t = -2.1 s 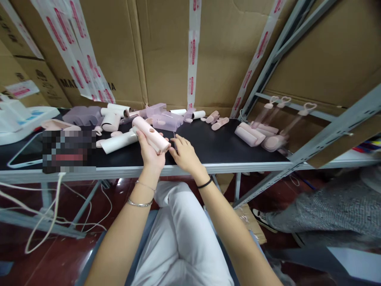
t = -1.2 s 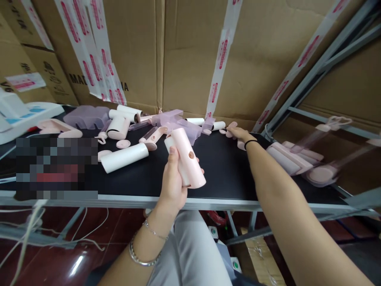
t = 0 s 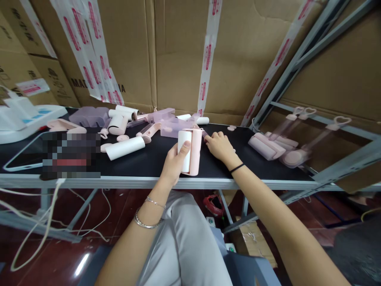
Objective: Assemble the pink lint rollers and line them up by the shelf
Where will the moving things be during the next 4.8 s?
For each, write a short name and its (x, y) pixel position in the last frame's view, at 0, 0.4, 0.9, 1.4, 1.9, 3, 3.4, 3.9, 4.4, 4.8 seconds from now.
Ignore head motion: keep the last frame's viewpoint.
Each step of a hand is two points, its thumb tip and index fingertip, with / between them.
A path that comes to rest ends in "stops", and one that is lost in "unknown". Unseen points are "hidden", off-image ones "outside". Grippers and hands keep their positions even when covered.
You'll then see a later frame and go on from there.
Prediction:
pink lint roller head with white roll: (189, 152) (178, 144) (169, 143) (173, 143) (173, 143) (174, 143) (173, 145) (74, 207) (76, 203) (143, 151)
purple handle with heart loop: (205, 136) (212, 123) (227, 119) (222, 119) (208, 138) (209, 141) (203, 139) (210, 145) stops
white adhesive roll: (126, 148) (126, 148) (126, 148) (126, 148) (126, 148) (126, 148) (126, 148) (127, 149) (157, 146) (168, 145)
left hand: (191, 142)/(192, 147) (170, 132)/(182, 140) (156, 132)/(177, 140) (161, 130)/(180, 141) (161, 131)/(179, 140) (164, 133)/(178, 138) (164, 131)/(177, 139) (44, 203)/(87, 190) (54, 192)/(87, 191) (142, 144)/(145, 144)
right hand: (208, 143)/(207, 142) (216, 133)/(215, 128) (226, 129)/(228, 120) (219, 132)/(227, 117) (211, 141)/(213, 139) (220, 141)/(220, 138) (209, 137)/(206, 134) (152, 145)/(144, 137) (158, 151)/(154, 141) (172, 140)/(172, 128)

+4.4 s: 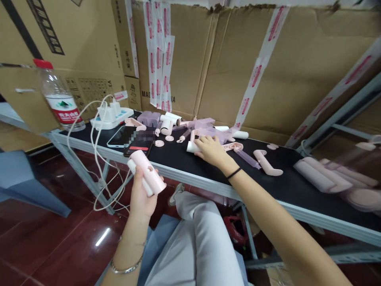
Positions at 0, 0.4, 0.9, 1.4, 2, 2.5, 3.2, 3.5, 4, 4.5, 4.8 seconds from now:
pink lint roller head with white roll: (147, 173) (194, 148) (221, 153) (223, 154) (226, 156) (236, 160) (243, 154) (241, 153) (246, 153) (236, 157) (235, 158)
purple handle with heart loop: (248, 158) (248, 158) (254, 142) (263, 160) (260, 164) (257, 165) (274, 175) (274, 174) (279, 177) (276, 166) (270, 163)
translucent purple roller cover: hidden hidden hidden hidden hidden hidden (210, 123) (211, 124) (242, 127) (223, 155) (223, 158)
white adhesive roll: (196, 148) (210, 148) (220, 153) stops
left hand: (141, 162)/(151, 168) (198, 143)/(194, 143) (228, 145)/(223, 147) (231, 149)/(223, 147) (235, 156)/(224, 148) (249, 166)/(239, 156) (204, 129)/(198, 129) (212, 136)/(211, 123) (240, 128)/(232, 118) (214, 141)/(218, 145) (224, 149)/(220, 143)
right hand: (197, 153)/(194, 143) (211, 145)/(213, 135) (247, 149)/(249, 142) (258, 154)/(258, 157) (255, 153)/(255, 161) (255, 157)/(252, 164) (267, 159)/(255, 158) (265, 159)/(255, 157) (270, 161)/(258, 159) (265, 154)/(248, 158) (263, 153)/(246, 157)

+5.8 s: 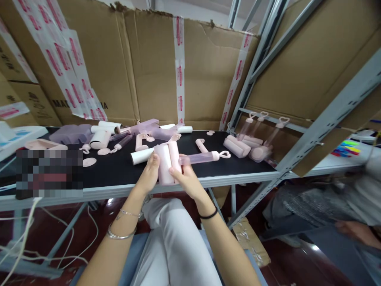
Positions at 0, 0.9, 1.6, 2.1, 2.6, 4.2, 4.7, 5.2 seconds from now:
pink lint roller head with white roll: (171, 162) (260, 159) (251, 149) stops
purple handle with heart loop: (202, 158) (281, 141) (261, 131) stops
translucent purple roller cover: (164, 164) (256, 163) (250, 151) stops
white adhesive roll: (142, 156) (142, 156) (142, 156) (142, 156) (142, 156) (201, 156) stops
round pink end cap: (210, 133) (210, 133) (210, 133) hidden hidden (205, 145) stops
left hand: (155, 154)/(161, 147) (158, 154)/(165, 149) (165, 159)/(170, 152) (164, 157)/(170, 154) (167, 158)/(171, 156) unknown
right hand: (168, 169)/(173, 157) (256, 153)/(277, 153) (221, 136)/(217, 133) (206, 134)/(207, 134) unknown

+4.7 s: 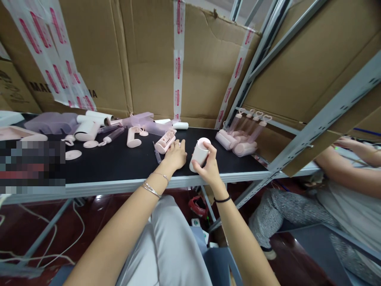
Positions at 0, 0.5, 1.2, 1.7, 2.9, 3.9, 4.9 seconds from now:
white adhesive roll: (199, 155) (198, 155) (199, 152) (177, 145) (175, 145) (176, 145) (139, 145)
round pink end cap: (204, 143) (202, 142) (214, 146) (190, 140) (190, 140) (191, 141) hidden
round pink end cap: hidden hidden (169, 151) (162, 153) (157, 151) (158, 151) (132, 135)
left hand: (185, 152)/(183, 140) (186, 154)/(185, 152) (164, 142)/(175, 145) (154, 142)/(170, 138) (154, 142)/(167, 136) (150, 141)/(168, 134) (153, 149)/(134, 128)
right hand: (193, 161)/(202, 144) (198, 151)/(201, 143) (195, 151)/(209, 140) (171, 148)/(191, 135) (173, 147)/(190, 133) (175, 146)/(191, 137) (196, 143)/(189, 137)

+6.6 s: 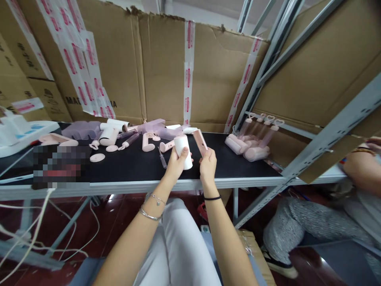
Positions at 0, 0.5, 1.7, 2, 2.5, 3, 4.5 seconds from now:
white adhesive roll: (183, 152) (182, 153) (176, 148) (174, 150) (174, 150) (180, 151) (180, 150)
pink roller bracket: (201, 143) (194, 145) (185, 149) (184, 150) (183, 150) (190, 151) (190, 150)
round pink end cap: (180, 138) (180, 140) (174, 135) (172, 137) (172, 137) (179, 140) (181, 140)
left hand: (188, 146)/(186, 145) (188, 147)/(184, 145) (178, 139)/(180, 147) (175, 140)/(179, 146) (174, 139)/(182, 145) (190, 149)/(186, 146) (192, 151)/(186, 147)
right hand: (208, 150)/(201, 146) (199, 153)/(196, 148) (184, 161)/(183, 152) (185, 160)/(182, 152) (182, 162)/(183, 152) (185, 159)/(189, 154) (183, 162)/(187, 155)

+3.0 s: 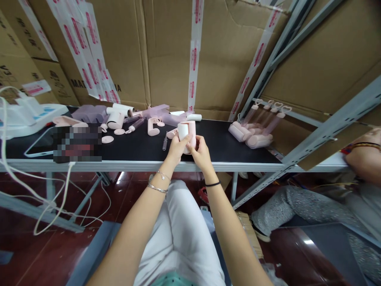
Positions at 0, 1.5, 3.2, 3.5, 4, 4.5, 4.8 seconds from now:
white adhesive roll: (183, 135) (183, 134) hidden (168, 133) (204, 122) (196, 124) (193, 125)
pink roller bracket: (192, 134) (192, 133) hidden (178, 134) (213, 123) (203, 123) (199, 125)
pink roller bracket: (171, 134) (171, 134) (171, 134) (171, 134) (171, 134) (183, 116) (183, 114)
round pink end cap: (183, 125) (184, 124) hidden (168, 122) (212, 110) (199, 113) (194, 116)
right hand: (187, 143)/(191, 138) (185, 145)/(190, 140) (191, 142)/(188, 144) (182, 150)/(183, 141) (198, 127)/(203, 126) (195, 130)/(199, 127) (194, 132)/(197, 127)

